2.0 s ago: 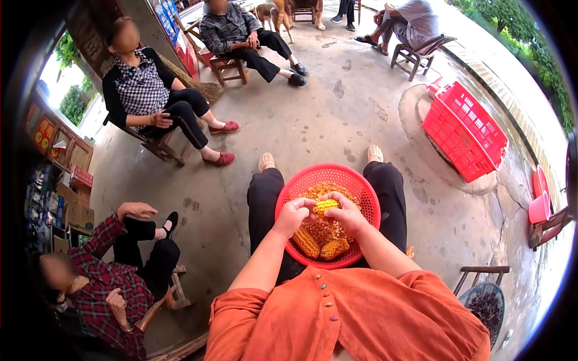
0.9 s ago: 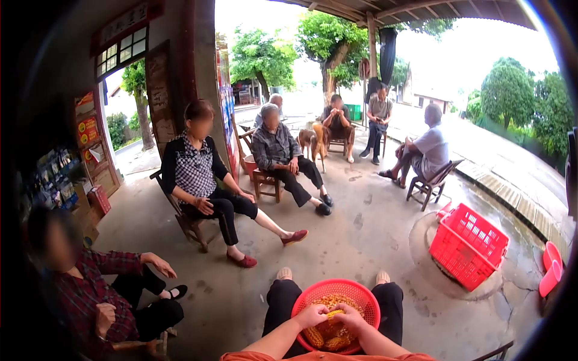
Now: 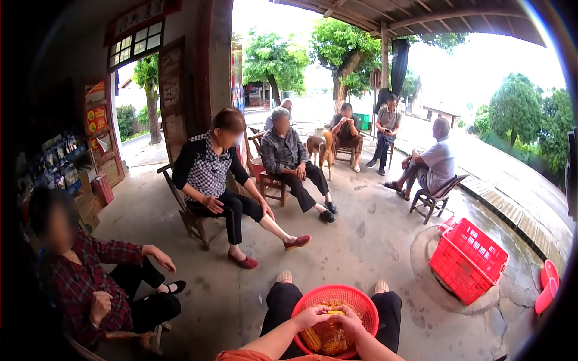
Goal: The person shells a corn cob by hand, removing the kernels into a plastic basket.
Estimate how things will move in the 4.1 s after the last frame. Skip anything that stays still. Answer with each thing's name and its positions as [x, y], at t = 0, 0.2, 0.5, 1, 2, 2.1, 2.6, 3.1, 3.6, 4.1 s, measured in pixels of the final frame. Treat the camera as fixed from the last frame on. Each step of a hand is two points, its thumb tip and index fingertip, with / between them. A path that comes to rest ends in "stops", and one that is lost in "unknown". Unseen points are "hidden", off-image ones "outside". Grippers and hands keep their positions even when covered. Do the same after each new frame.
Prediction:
short yellow corn cob: [335, 313] [330, 311] [289, 204] [125, 124] [176, 212] [196, 248] [280, 301] [250, 258] [152, 126] [209, 326]
left hand: [329, 316]/[332, 311] [328, 309]/[331, 307] [274, 204]/[264, 178] [82, 145]/[98, 98] [154, 217]/[143, 174] [179, 249]/[172, 206] [269, 287]/[286, 289] [240, 233]/[251, 214] [119, 69]/[171, 12] [191, 341]/[204, 325]
right hand: [334, 314]/[334, 310] [330, 313]/[328, 306] [411, 202]/[433, 172] unknown

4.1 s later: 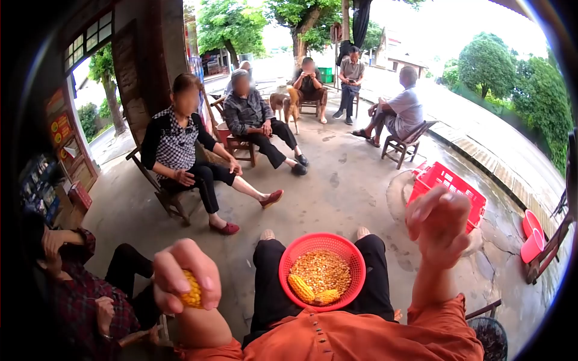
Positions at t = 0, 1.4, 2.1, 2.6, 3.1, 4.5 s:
short yellow corn cob: [188, 289] [72, 135] [85, 137] [139, 94] [146, 97] [314, 254]
left hand: [174, 310]/[183, 288] [38, 103]/[50, 118] [48, 103]/[61, 115] [141, 50]/[148, 59] [132, 58]/[137, 64] [312, 241]/[316, 243]
right hand: [472, 245]/[443, 194] [480, 1]/[493, 24] [463, 16]/[475, 37] [366, 78]/[382, 81] [409, 34]/[417, 47] [318, 250]/[310, 254]

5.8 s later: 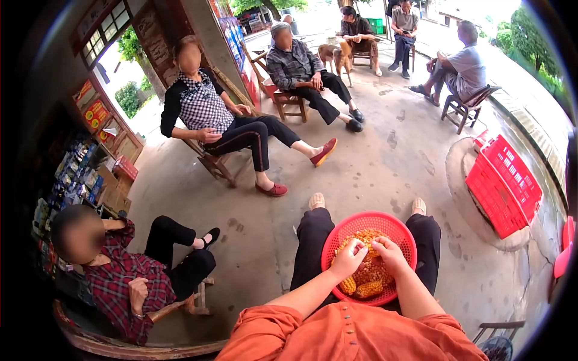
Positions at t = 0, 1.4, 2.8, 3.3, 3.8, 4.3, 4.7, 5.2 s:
right hand: [374, 242]/[372, 244] [381, 237]/[374, 237] [371, 246]/[371, 244] [371, 248]/[371, 243] [367, 253]/[368, 244] [365, 254]/[366, 244] [365, 254]/[365, 244] [369, 249]/[368, 242]

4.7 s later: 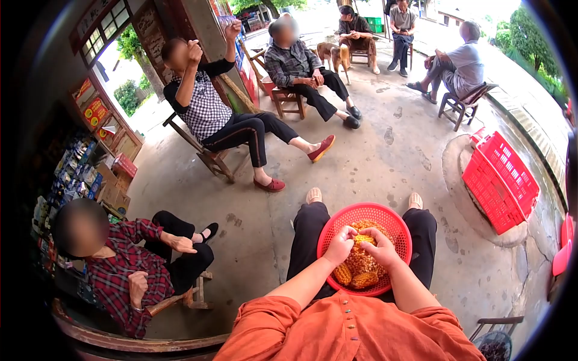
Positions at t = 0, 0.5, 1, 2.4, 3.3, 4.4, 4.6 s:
right hand: [361, 244]/[361, 234] [364, 239]/[363, 232] [363, 241]/[363, 234] [364, 239]/[363, 234] stops

